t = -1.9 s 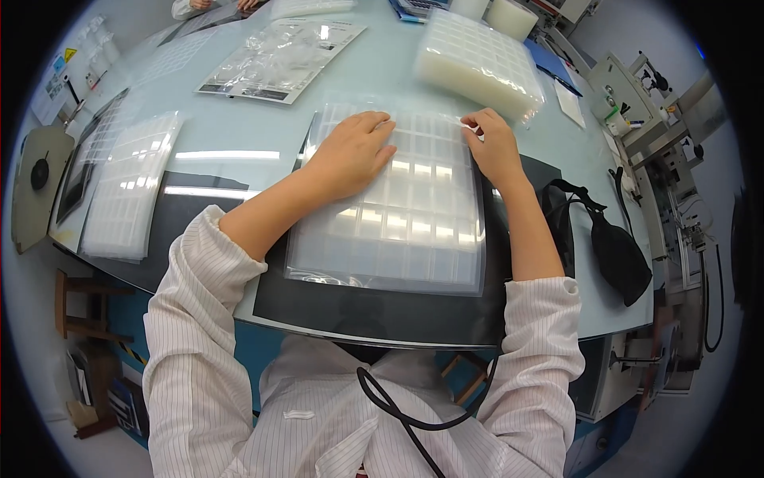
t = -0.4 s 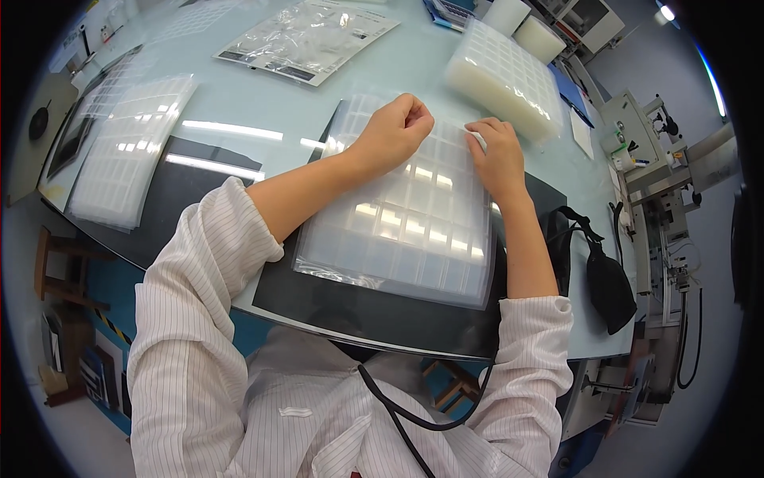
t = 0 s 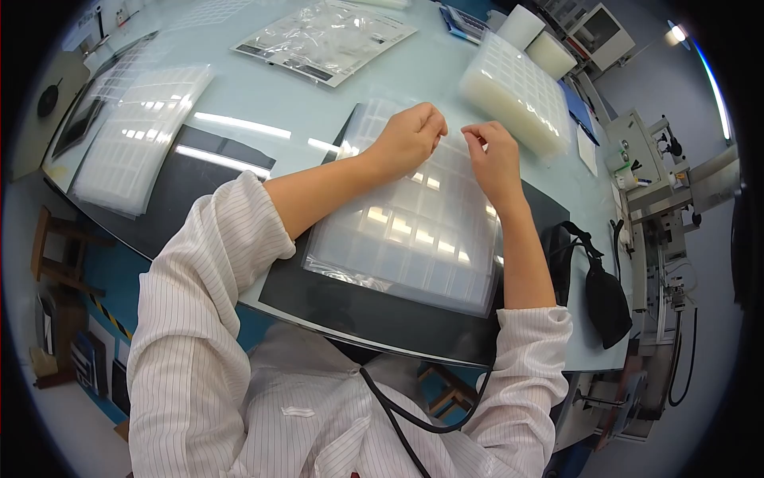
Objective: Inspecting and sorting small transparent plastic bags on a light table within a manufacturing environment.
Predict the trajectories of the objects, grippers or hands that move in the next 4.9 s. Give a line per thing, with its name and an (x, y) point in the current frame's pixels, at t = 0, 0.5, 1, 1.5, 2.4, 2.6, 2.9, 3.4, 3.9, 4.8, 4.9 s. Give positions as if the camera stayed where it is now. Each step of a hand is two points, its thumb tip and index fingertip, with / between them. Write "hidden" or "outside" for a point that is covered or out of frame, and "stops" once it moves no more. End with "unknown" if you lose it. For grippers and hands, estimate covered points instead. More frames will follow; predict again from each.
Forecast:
left hand: (441, 120)/(446, 129) (424, 115)/(439, 120) (436, 121)/(445, 120) (413, 107)/(424, 113) (380, 78)/(378, 93) (373, 89)/(363, 109) (375, 98)/(374, 114) (362, 106)/(380, 106) (370, 117)/(388, 118) (380, 101)/(390, 114) (372, 105)/(385, 112)
right hand: (467, 135)/(465, 130) (464, 137)/(464, 133) (462, 127)/(459, 124) (448, 131)/(448, 128) (432, 122)/(431, 117) (430, 123)/(429, 119) (431, 122)/(431, 115) (432, 122)/(432, 120) (432, 122)/(432, 117) (419, 113)/(417, 108) (419, 116)/(417, 112)

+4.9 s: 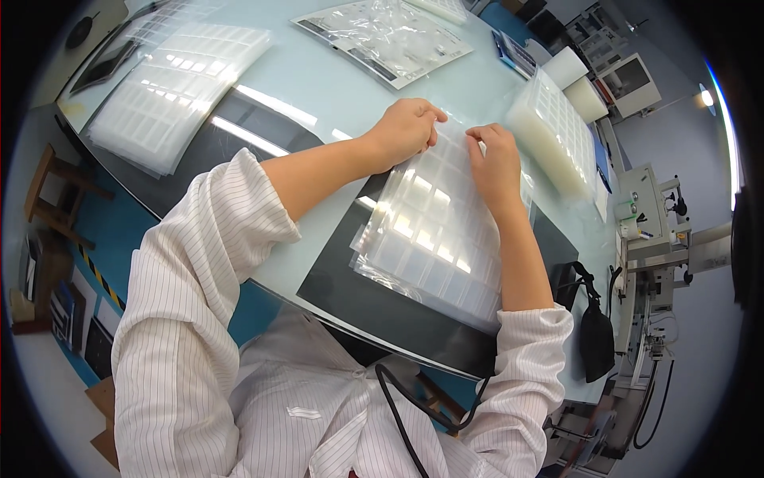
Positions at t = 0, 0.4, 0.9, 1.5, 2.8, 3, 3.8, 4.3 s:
left hand: (438, 118)/(446, 128) (414, 113)/(430, 112) (437, 108)/(434, 115) (441, 112)/(437, 118) (429, 100)/(420, 115) (424, 101)/(425, 121) (426, 110)/(435, 119) (421, 114)/(434, 117)
right hand: (473, 138)/(471, 134) (469, 138)/(469, 133) (467, 137)/(468, 133) (468, 133)/(470, 128) (453, 124)/(453, 115) (452, 124)/(452, 114) (448, 144)/(449, 139) (448, 142)/(448, 135)

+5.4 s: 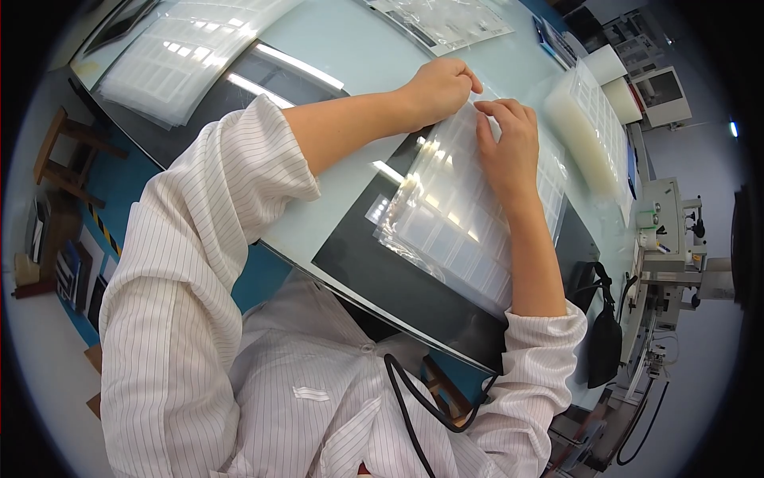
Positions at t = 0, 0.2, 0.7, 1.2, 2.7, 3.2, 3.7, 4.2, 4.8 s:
transparent gridded plastic sheet: (470, 191) (470, 192) (471, 192) (469, 190) (477, 199) (480, 193) (486, 192) stops
left hand: (461, 88)/(476, 93) (461, 85)/(477, 94) (462, 87)/(476, 92) (463, 87)/(476, 91) (502, 115)/(497, 114) (494, 113)/(497, 121) (522, 124)/(495, 124) (527, 129)/(520, 141) (528, 136)/(525, 142)
right hand: (484, 119)/(482, 104) (485, 118)/(485, 109) (491, 121)/(493, 116) (490, 122)/(490, 114) (509, 128)/(508, 124) (513, 149)/(514, 149) (519, 144)/(522, 141) (531, 164)/(528, 161) (530, 162)/(531, 158)

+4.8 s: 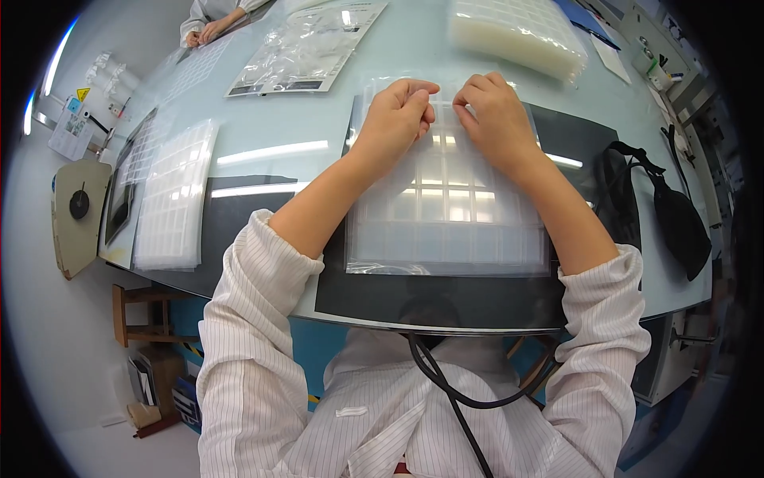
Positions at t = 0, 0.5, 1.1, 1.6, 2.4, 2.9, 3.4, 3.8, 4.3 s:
left hand: (428, 92)/(439, 95) (449, 95)/(435, 110) (456, 94)/(461, 100) (471, 95)/(472, 108) (474, 82)/(477, 102) (475, 84)/(469, 113) (467, 90)/(479, 104) (468, 99)/(475, 101) (470, 101)/(478, 103)
right hand: (460, 107)/(460, 102) (483, 110)/(482, 107) (481, 106)/(479, 100) (499, 111)/(501, 110) (498, 111)/(499, 106) (523, 117)/(523, 113) stops

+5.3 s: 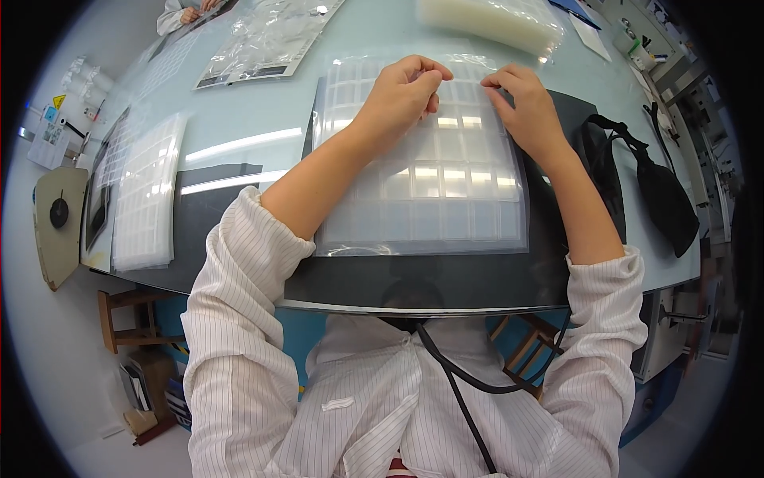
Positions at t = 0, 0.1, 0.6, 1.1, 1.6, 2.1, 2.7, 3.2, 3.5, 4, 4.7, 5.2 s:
transparent gridded plastic sheet: (420, 148) (421, 148) (420, 149) (418, 149) (419, 150) (419, 150) (414, 152) (413, 154) (415, 153) (408, 156) stops
left hand: (441, 75)/(449, 80) (442, 75)/(451, 80) (443, 75)/(451, 80) (441, 77)/(451, 82) (441, 79)/(452, 83) (441, 76)/(448, 80) (471, 97)/(459, 97) (485, 103)/(470, 95) stops
right hand: (494, 89)/(494, 84) (493, 91)/(492, 86) (493, 91)/(489, 85) (490, 90)/(489, 83) (493, 87)/(493, 81) (478, 78)/(497, 80) (485, 80)/(496, 90) (490, 78)/(493, 86) stops

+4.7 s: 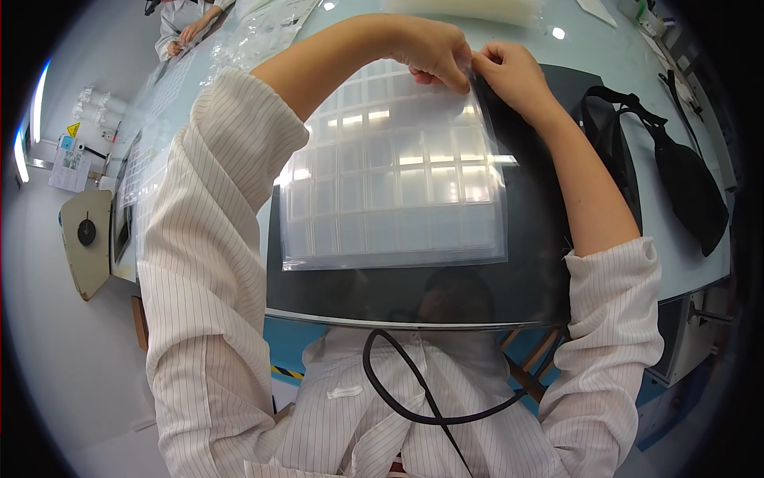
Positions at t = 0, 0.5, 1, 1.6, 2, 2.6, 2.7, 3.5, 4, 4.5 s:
transparent gridded plastic sheet: (389, 158) (387, 159) (388, 157) (383, 156) (391, 153) (391, 156) (382, 157) (393, 153) (374, 166) (378, 156)
left hand: (459, 91)/(444, 84) (460, 93)/(442, 83) (462, 88)/(446, 87) (346, 69)/(359, 60) (365, 99)/(367, 90) (374, 77)/(371, 89) (371, 69)/(381, 87) (359, 76)/(377, 75) (392, 83)/(405, 101) (344, 73)/(368, 69)
right hand: (470, 55)/(479, 68) (467, 56)/(476, 67) (468, 54)/(482, 69) (469, 85)/(476, 83) (479, 101)/(480, 93) (476, 93)/(479, 86) (462, 95)/(466, 89) (452, 100)/(452, 91) (413, 85)/(413, 82) (418, 101)/(421, 95)

